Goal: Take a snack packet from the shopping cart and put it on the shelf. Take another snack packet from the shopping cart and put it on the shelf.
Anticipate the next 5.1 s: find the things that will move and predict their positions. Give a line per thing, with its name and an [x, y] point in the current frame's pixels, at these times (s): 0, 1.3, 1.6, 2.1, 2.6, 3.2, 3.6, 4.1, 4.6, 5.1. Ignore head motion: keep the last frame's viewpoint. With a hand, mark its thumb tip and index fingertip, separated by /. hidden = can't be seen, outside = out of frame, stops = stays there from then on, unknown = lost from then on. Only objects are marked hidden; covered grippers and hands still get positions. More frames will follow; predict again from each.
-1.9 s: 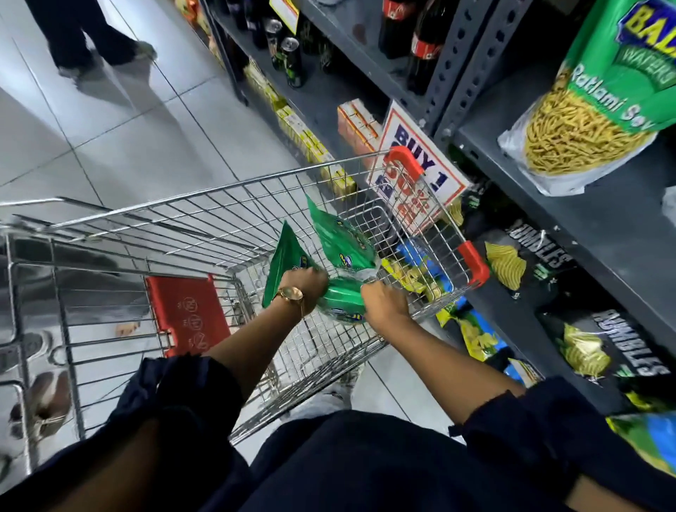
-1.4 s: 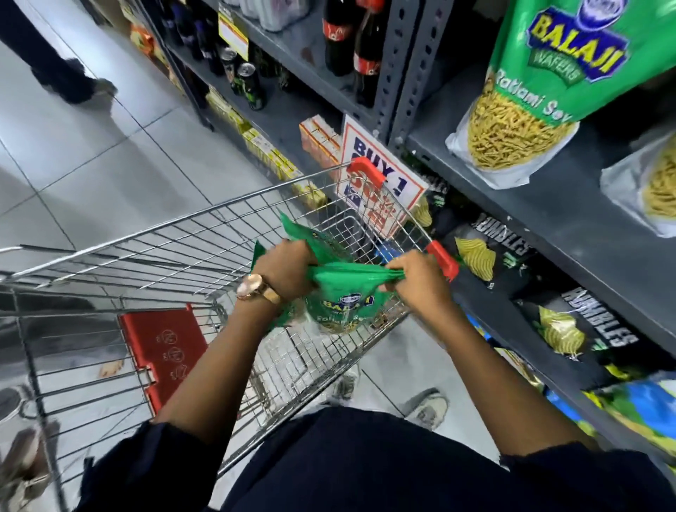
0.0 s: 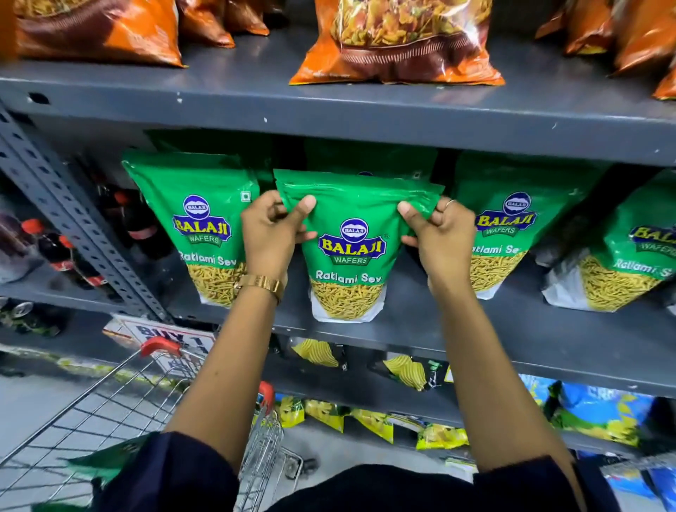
green Balaji Ratlami Sev packet: [351, 245] [327, 298] stops
green Balaji Ratlami Sev packet: [108, 460] [108, 460] [108, 460] [88, 476] [122, 478] [140, 383] [327, 349] [533, 277] [512, 260] [521, 258]
left hand: [306, 200]/[283, 215] [155, 389]/[162, 382] outside/[44, 498] [195, 492]/[128, 494] [129, 466]/[123, 492] [116, 387]/[117, 372] [327, 461]/[329, 383] [489, 362]/[459, 291] [493, 338]/[461, 288] [460, 343]/[429, 297]
right hand: [401, 202]/[405, 208] [202, 368]/[206, 345] outside/[169, 448] [129, 462]/[157, 467] [115, 422]/[135, 441] [173, 438]/[186, 374] [327, 416]/[339, 357] [486, 363]/[510, 321] [492, 335]/[510, 298] [508, 334]/[545, 309]

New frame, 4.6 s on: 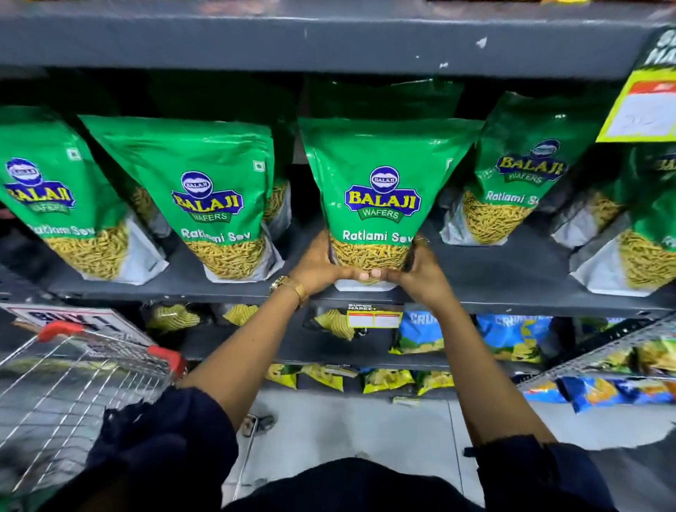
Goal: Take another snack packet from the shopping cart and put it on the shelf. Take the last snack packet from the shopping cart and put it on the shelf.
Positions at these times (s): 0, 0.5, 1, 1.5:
left hand: [370, 280]/[349, 235] [337, 288]/[311, 247] [80, 453]/[83, 449] outside
right hand: [375, 277]/[397, 241] [369, 273]/[407, 245] [62, 394]/[66, 388] [58, 497]/[48, 479]

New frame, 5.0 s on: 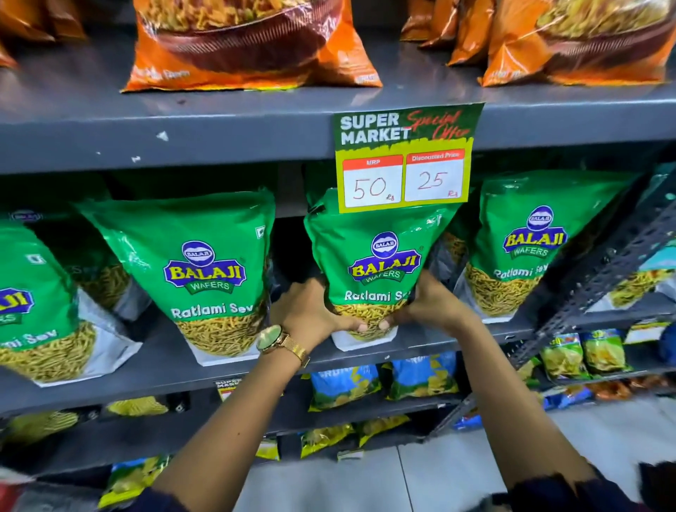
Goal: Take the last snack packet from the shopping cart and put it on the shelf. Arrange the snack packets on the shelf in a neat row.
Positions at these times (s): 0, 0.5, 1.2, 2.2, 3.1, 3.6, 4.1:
green Balaji Ratlami Sev packet: [530, 243] [530, 243] [521, 242] [514, 243] [515, 243] [533, 239] [533, 239]
left hand: [374, 325]/[328, 298] [383, 360]/[335, 376] [508, 320]/[449, 262] [466, 242]/[482, 242] [457, 256]/[464, 251] [462, 337]/[421, 306] [389, 316]/[333, 283]
right hand: [383, 327]/[385, 281] [403, 331]/[408, 279] [515, 306]/[534, 298] [548, 252]/[515, 248] [555, 238]/[517, 241] [504, 346]/[498, 291] [378, 299]/[381, 262]

